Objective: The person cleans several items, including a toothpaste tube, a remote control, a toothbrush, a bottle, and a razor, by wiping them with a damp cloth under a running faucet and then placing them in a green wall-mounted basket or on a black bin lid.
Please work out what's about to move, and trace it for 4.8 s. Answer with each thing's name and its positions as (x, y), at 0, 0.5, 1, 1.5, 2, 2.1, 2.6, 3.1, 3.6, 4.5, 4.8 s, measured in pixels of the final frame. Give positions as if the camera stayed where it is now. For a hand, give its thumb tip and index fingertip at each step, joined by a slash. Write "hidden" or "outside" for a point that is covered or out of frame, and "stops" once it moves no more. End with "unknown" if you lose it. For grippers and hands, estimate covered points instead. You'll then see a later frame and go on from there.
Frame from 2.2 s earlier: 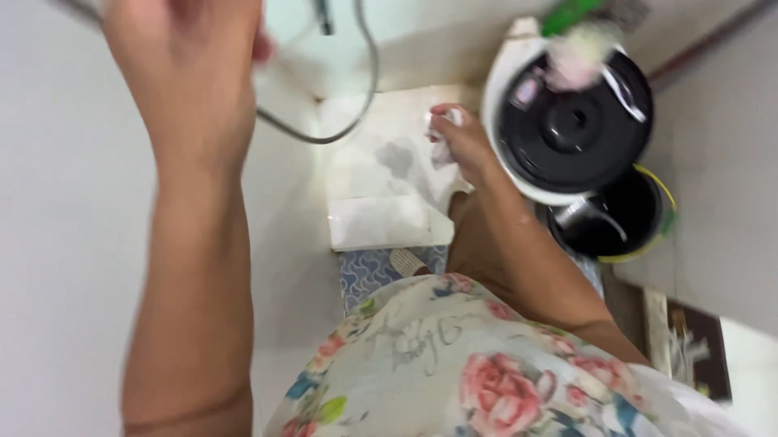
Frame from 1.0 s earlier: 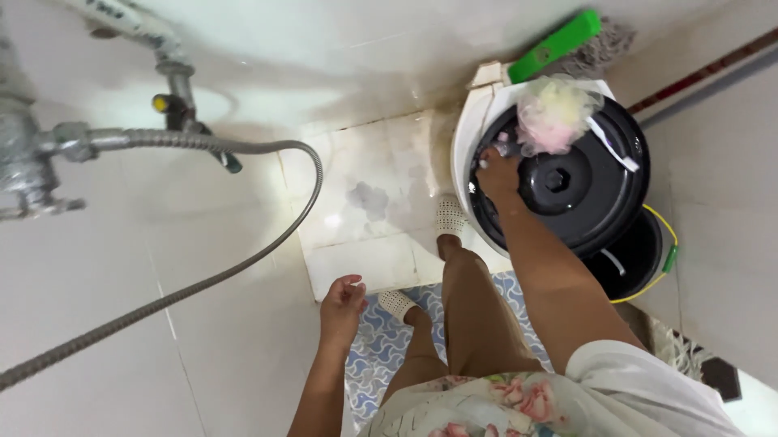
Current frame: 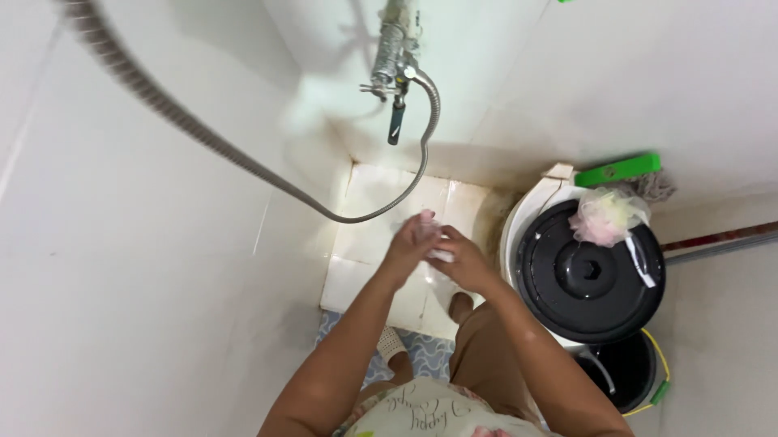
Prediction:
small white cloth: (440, 251) (393, 77) (382, 61) (389, 84) (424, 115) (430, 112) (454, 67) (441, 57) (416, 77) (463, 104) (472, 113)
small clear bottle with pink cap: (425, 227) (378, 171) (388, 144) (395, 143) (410, 120) (422, 123) (432, 79) (437, 126) (436, 116) (434, 98) (434, 100)
left hand: (434, 230)/(429, 218) (393, 144)/(394, 141) (407, 128)/(401, 109) (410, 115)/(411, 113) (420, 109)/(421, 117) (427, 109)/(424, 118) (452, 61)/(442, 82) (483, 127)/(451, 84) (438, 98)/(422, 75) (441, 72)/(430, 71) (461, 78)/(438, 79)
right hand: (429, 260)/(426, 246) (376, 71)/(396, 63) (373, 70)/(385, 65) (366, 70)/(382, 65) (417, 121)/(424, 104) (440, 103)/(422, 114) (456, 81)/(442, 71) (458, 10)/(436, 48) (430, 63)/(422, 67) (461, 51)/(445, 65) (463, 61)/(448, 71)

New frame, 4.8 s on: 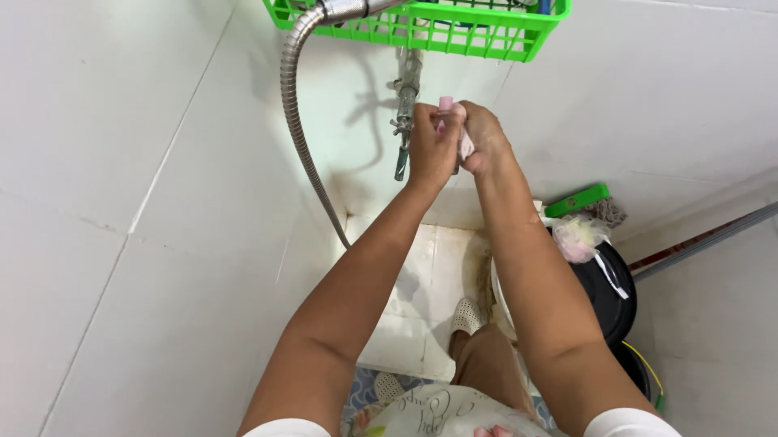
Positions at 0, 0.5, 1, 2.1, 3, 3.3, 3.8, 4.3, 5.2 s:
small white cloth: (466, 142) (452, 144) (461, 151) (447, 95) (459, 159) (444, 170) (442, 172) (434, 172) (410, 209)
small clear bottle with pink cap: (446, 125) (449, 118) (459, 116) (436, 103) (446, 117) (431, 133) (431, 143) (403, 157) (388, 191)
left hand: (461, 112)/(441, 116) (447, 97)/(452, 101) (461, 102)/(458, 105) (431, 97)/(448, 100) (441, 110)/(433, 112) (406, 119)/(392, 120) (405, 127)/(383, 103) (425, 161)/(416, 159) (401, 199)/(390, 191)
right hand: (456, 105)/(445, 112) (466, 118)/(455, 113) (469, 111)/(453, 119) (445, 99)/(452, 73) (448, 127)/(438, 126) (428, 136)/(424, 143) (432, 144)/(431, 146) (420, 158)/(414, 173) (404, 193)/(398, 182)

